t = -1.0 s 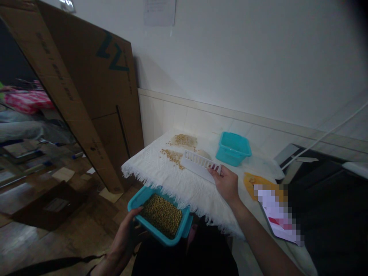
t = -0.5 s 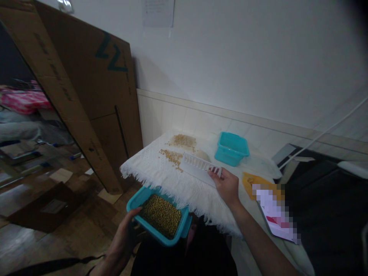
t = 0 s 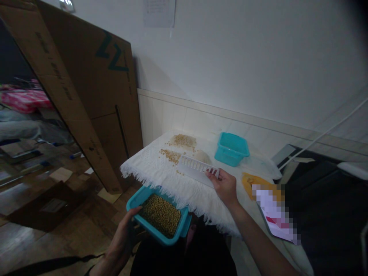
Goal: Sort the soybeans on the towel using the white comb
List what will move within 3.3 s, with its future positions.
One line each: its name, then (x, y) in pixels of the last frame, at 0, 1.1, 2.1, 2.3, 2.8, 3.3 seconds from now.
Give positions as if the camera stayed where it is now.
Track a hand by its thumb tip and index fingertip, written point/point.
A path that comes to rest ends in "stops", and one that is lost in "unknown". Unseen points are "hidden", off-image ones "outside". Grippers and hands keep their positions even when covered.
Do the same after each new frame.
white slotted plastic comb: (197, 172) (183, 192) (194, 167) stops
right hand: (207, 172)/(208, 176) (196, 190)/(194, 190) (203, 169)/(203, 172) (202, 169)/(203, 173) stops

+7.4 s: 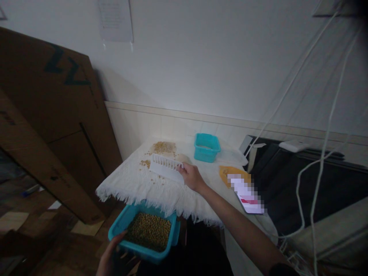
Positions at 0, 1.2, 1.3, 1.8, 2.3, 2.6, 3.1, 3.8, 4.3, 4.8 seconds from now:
white slotted plastic comb: (167, 168) (171, 177) (172, 177) (165, 182) (158, 198) (176, 169) (176, 168) (172, 174) (169, 177) (169, 177)
left hand: (129, 233)/(127, 232) (125, 229)/(126, 230) (126, 229)/(126, 231) (125, 227)/(126, 229) (124, 227)/(125, 227) (124, 227)/(125, 229) (123, 228)/(125, 228) (123, 228)/(124, 229) (123, 228)/(126, 229) (121, 230)/(126, 229)
right hand: (177, 168)/(182, 174) (184, 178)/(189, 186) (184, 179)/(188, 187) (179, 183)/(182, 189) (176, 191)/(176, 198) (186, 169)/(190, 177) (185, 169)/(188, 176) (181, 173)/(183, 181) (180, 176)/(185, 184) (178, 176)/(181, 184)

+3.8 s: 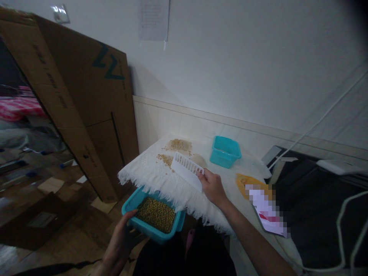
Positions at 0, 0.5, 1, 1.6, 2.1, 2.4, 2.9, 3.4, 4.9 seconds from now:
white slotted plastic comb: (188, 170) (186, 173) (186, 173) (184, 174) (188, 175) (186, 174) (187, 174) (182, 175) (188, 169)
right hand: (198, 172)/(199, 179) (198, 174)/(201, 184) (195, 174)/(197, 182) (193, 178)/(193, 181) (195, 177)/(195, 182) (195, 178)/(196, 185) (196, 178)/(197, 184) (191, 179)/(191, 185) (197, 170)/(194, 172)

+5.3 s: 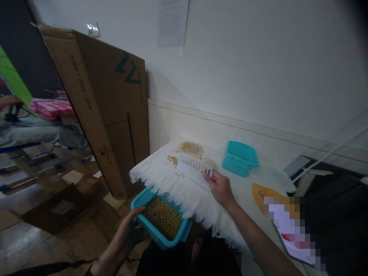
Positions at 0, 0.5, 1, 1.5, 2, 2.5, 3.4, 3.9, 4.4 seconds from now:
white slotted plastic comb: (194, 171) (193, 170) (190, 170) (189, 169) (186, 171) (177, 183) (188, 163) stops
right hand: (204, 173)/(202, 175) (202, 172)/(201, 175) (200, 172)/(198, 175) (196, 172)/(195, 175) (192, 173)/(191, 175) (190, 188)/(185, 188) (198, 167)/(198, 172) (195, 167)/(195, 172) (194, 167)/(195, 172)

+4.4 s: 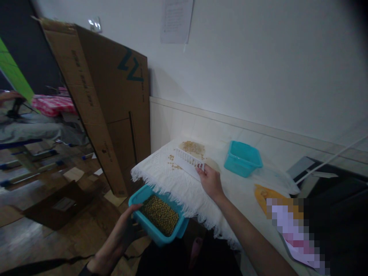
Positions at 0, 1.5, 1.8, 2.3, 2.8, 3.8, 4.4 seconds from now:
white slotted plastic comb: (189, 163) (193, 172) (193, 173) (188, 173) (179, 187) (193, 172) (182, 169)
teal plastic tub of soybeans: (158, 214) (158, 214) (156, 212) (155, 209) (154, 210) (155, 210) (152, 207)
left hand: (143, 203)/(144, 209) (142, 203)/(143, 208) (141, 202)/(141, 208) (139, 202)/(138, 206) (138, 200)/(138, 204) (139, 201)/(139, 205) (137, 198)/(136, 204)
right hand: (197, 167)/(197, 172) (203, 177)/(200, 180) (202, 178)/(199, 182) (198, 178)/(196, 183) (192, 188)/(189, 189) (201, 176)/(199, 179) (190, 172)/(189, 175)

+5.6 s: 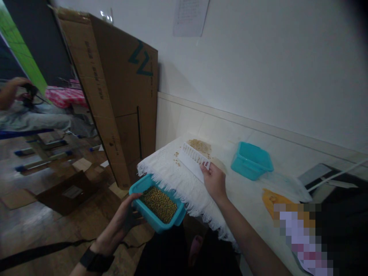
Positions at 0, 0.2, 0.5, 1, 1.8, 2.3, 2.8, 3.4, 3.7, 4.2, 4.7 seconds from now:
white slotted plastic comb: (194, 163) (191, 161) (191, 163) (192, 166) (193, 169) (184, 165) (176, 175) (184, 161) (182, 164) (173, 160) (170, 159)
teal plastic tub of soybeans: (158, 204) (157, 204) (157, 204) (157, 204) (157, 204) (155, 202) (155, 202) (155, 201) (153, 199) (151, 197) (150, 198)
left hand: (143, 194)/(142, 198) (143, 194)/(142, 199) (143, 194)/(142, 199) (142, 194)/(142, 198) (141, 194)/(141, 199) (140, 192)/(140, 197) (139, 192)/(140, 196) (139, 192)/(140, 196) (139, 189)/(139, 193) (137, 188)/(136, 192) (135, 189)/(134, 192)
right hand: (202, 165)/(199, 167) (198, 164)/(196, 166) (199, 167)/(197, 168) (200, 170)/(197, 171) (201, 173)/(198, 173) (192, 169)/(189, 169) (187, 177)/(185, 180) (190, 163)/(190, 164) (186, 164)/(186, 164) (181, 161)/(180, 162) (177, 161)/(176, 162)

